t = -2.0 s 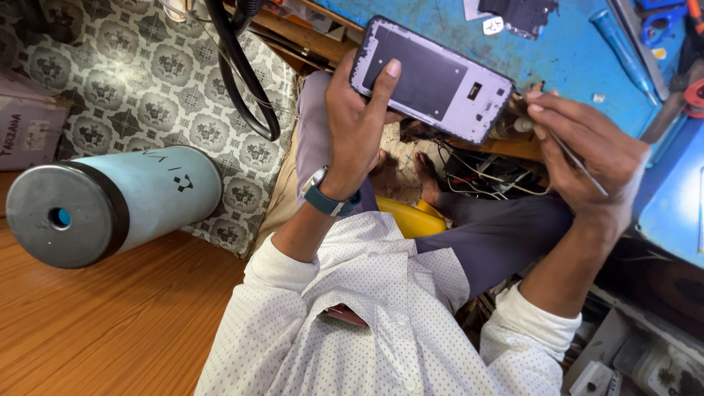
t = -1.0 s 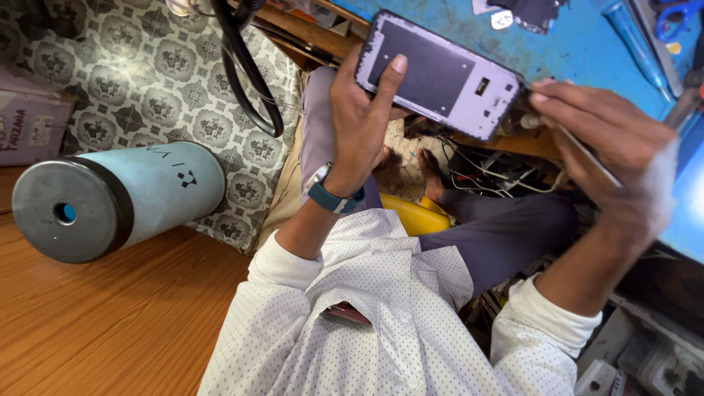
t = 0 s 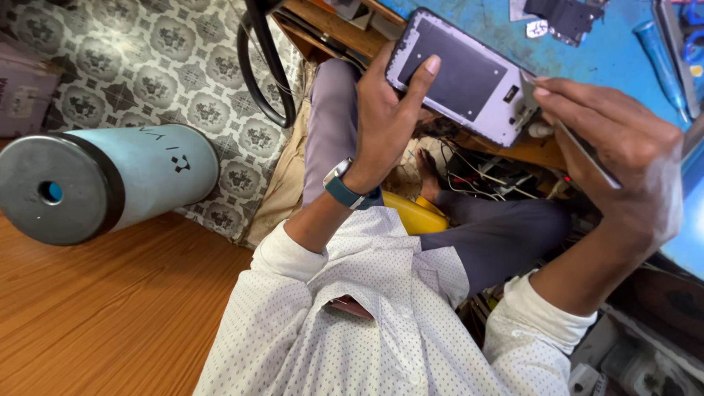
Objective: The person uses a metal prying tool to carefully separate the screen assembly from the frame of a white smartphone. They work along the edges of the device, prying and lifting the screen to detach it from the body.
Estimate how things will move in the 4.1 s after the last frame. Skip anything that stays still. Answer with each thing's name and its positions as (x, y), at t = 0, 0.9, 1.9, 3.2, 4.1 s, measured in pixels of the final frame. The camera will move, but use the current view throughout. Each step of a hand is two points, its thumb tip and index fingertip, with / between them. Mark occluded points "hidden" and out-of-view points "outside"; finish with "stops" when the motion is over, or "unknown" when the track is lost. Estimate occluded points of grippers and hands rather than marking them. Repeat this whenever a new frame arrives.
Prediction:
white smartphone frame: (462, 77) (469, 78) (487, 105) (493, 113) (487, 109)
thin metal prying tool: (572, 134) (604, 143) (561, 146) (619, 119) (562, 169)
left hand: (435, 64)/(429, 53) (433, 63)/(428, 44) (472, 92)/(455, 37) stops
right hand: (542, 109)/(536, 93) (566, 110)/(564, 99) (540, 126)/(532, 110) (573, 107)/(562, 98) (539, 132)/(534, 122)

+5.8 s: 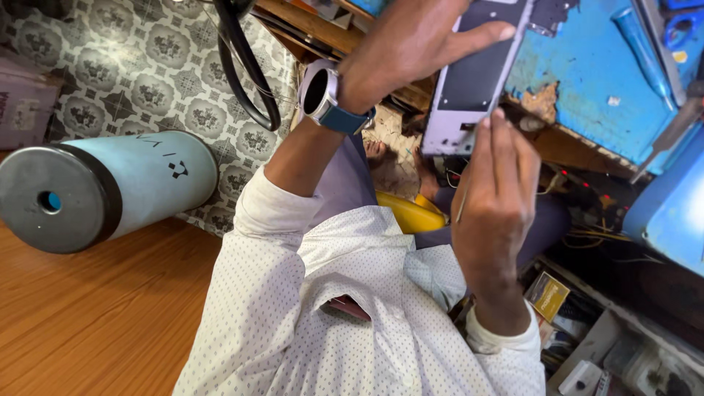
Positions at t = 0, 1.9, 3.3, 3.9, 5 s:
thin metal prying tool: (473, 171) (525, 159) (497, 163) (497, 161) (491, 141)
right hand: (487, 116)/(495, 91) (524, 106)/(527, 87) (501, 150)/(509, 130) (498, 141)/(510, 122) (499, 107)/(512, 84)

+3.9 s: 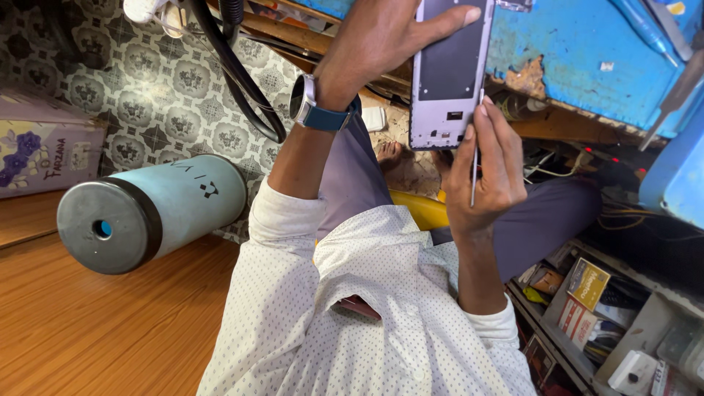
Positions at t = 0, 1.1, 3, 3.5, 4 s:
thin metal prying tool: (476, 148) (461, 130) (467, 142) (467, 127) (470, 132)
right hand: (475, 129)/(482, 109) (464, 95)/(471, 71) (467, 94)/(476, 70) (471, 104)/(477, 80) (474, 113)/(480, 89)

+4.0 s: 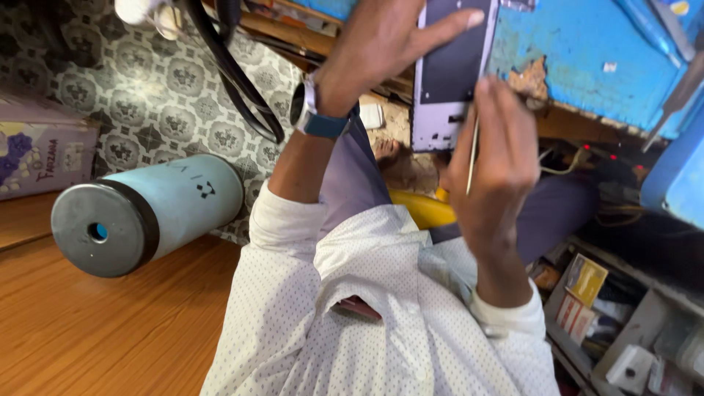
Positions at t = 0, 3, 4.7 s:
thin metal prying tool: (475, 134) (578, 48) (578, 48)
orange and black toothbrush: hidden (501, 196) (444, 188)
right hand: (479, 115)/(485, 91) (507, 211)/(486, 161) (452, 195)/(448, 169)

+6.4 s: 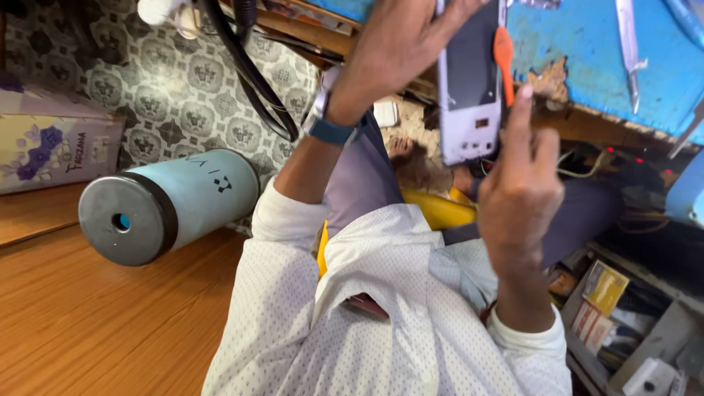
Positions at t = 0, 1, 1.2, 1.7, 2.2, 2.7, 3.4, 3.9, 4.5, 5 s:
white smartphone frame: (471, 68) (453, 86) (454, 85) (456, 93) (451, 98) (449, 118) stops
thin metal prying tool: (628, 46) (628, 46) (628, 46) (628, 46) (628, 46) (577, 46) (520, 110) (430, 141) stops
orange and black toothbrush: (510, 105) (422, 121) (424, 108) (489, 93) (688, 59) (675, 64) (653, 72) stops
left hand: (467, 19)/(458, 8) (447, 109)/(416, 41) (443, 114)/(415, 41) (444, 110)/(417, 46) (441, 107)/(398, 30) (441, 116)/(412, 47) stops
right hand: (498, 147)/(527, 103) (472, 132)/(456, 97) (459, 123)/(451, 89) (510, 127)/(494, 88) (632, 77)/(645, 50) (621, 67)/(636, 49) (578, 69)/(576, 65) (473, 96)/(464, 80) (471, 98)/(463, 81) (467, 97)/(460, 84)

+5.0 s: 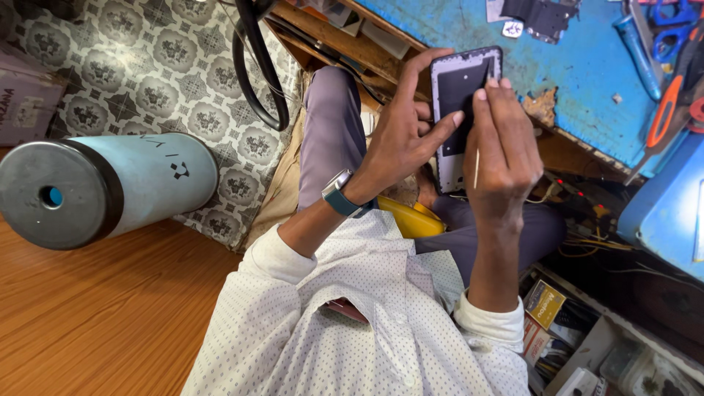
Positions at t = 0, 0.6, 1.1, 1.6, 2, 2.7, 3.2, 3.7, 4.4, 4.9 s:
thin metal prying tool: (481, 134) (487, 127) (486, 125) (485, 125) (490, 128) (503, 126) (498, 126) (513, 121) (507, 122) (504, 108)
right hand: (485, 101)/(483, 87) (487, 100)/(485, 82) (490, 101)/(486, 84) (490, 101)/(487, 81) (496, 107)/(495, 84) (501, 95)/(498, 80) (499, 98)/(496, 81) (506, 93)/(499, 78) (512, 97)/(505, 84) (512, 95)/(505, 82)

